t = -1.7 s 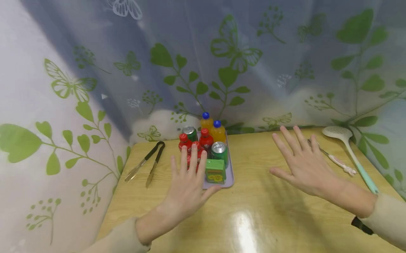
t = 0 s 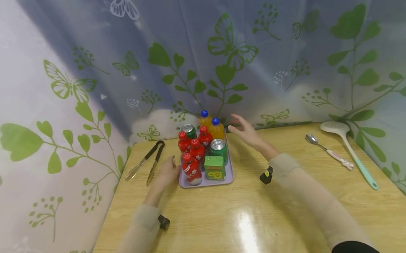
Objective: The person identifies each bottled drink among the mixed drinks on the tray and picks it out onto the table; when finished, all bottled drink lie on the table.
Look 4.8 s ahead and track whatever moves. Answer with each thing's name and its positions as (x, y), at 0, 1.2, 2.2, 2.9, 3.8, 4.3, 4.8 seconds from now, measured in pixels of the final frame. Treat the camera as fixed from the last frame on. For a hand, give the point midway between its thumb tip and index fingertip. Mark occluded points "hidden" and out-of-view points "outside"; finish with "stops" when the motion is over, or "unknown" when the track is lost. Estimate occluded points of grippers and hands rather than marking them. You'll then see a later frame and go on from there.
orange juice bottle with blue cap: (217, 132) (217, 132) (223, 126) (236, 124) (246, 123) stops
right hand: (229, 121) (216, 127) (223, 119) (237, 116) (246, 115) (246, 118) (246, 119)

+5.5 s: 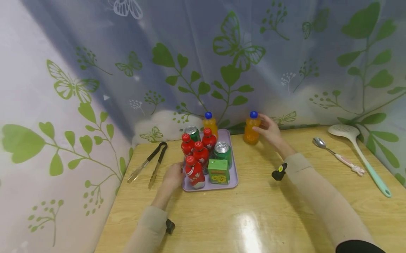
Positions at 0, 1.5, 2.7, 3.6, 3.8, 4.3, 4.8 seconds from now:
orange juice bottle with blue cap: (210, 125) (210, 125) (210, 125) (215, 126) (217, 125) (220, 123) (226, 124)
right hand: (252, 121) (219, 120) (210, 121) (215, 120) (216, 119) (220, 116) (226, 116)

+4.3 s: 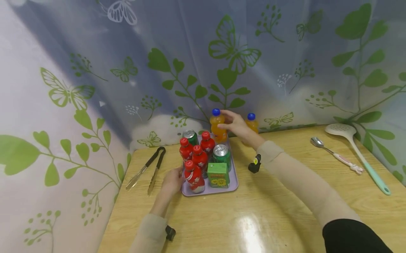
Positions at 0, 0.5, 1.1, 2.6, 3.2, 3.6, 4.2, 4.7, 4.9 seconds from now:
orange juice bottle with blue cap: (218, 126) (224, 127) (236, 126) (277, 124) (277, 124) (275, 126) (274, 128) stops
right hand: (218, 118) (224, 118) (236, 116) (275, 114) (275, 114) (274, 116) (272, 120) (274, 119) (277, 113)

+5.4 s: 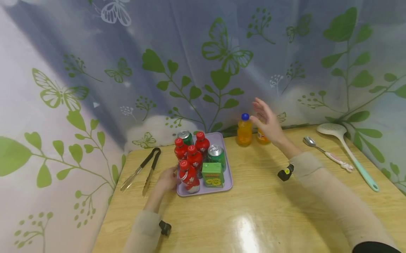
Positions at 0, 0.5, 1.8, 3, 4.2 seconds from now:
red bottle with white lettering: (202, 144) (202, 144) (202, 143) (202, 140) (212, 122)
right hand: (251, 108) (227, 119) (201, 141) (201, 137) (212, 116)

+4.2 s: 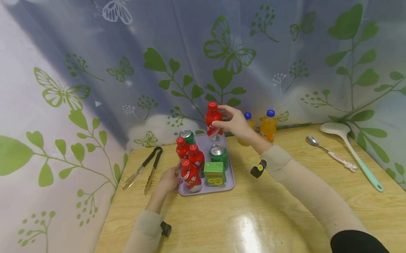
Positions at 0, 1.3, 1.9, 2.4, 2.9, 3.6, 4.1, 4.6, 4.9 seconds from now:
red bottle with white lettering: (214, 121) (232, 123) (247, 126) (275, 123) (290, 115) (291, 118) (290, 123) stops
right hand: (214, 116) (233, 113) (247, 115) (275, 112) (292, 106) (294, 111) (290, 115) stops

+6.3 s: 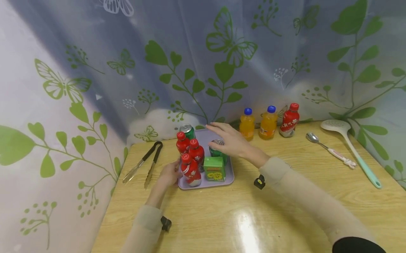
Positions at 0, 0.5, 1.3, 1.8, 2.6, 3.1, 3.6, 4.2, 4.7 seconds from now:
red bottle with white lettering: (197, 152) (197, 152) (196, 152) (196, 148) (198, 132) (202, 127) (208, 125) (218, 124) (222, 124)
right hand: (208, 135) (197, 144) (196, 150) (197, 149) (197, 129) (202, 124) (208, 121) (220, 117) (226, 115)

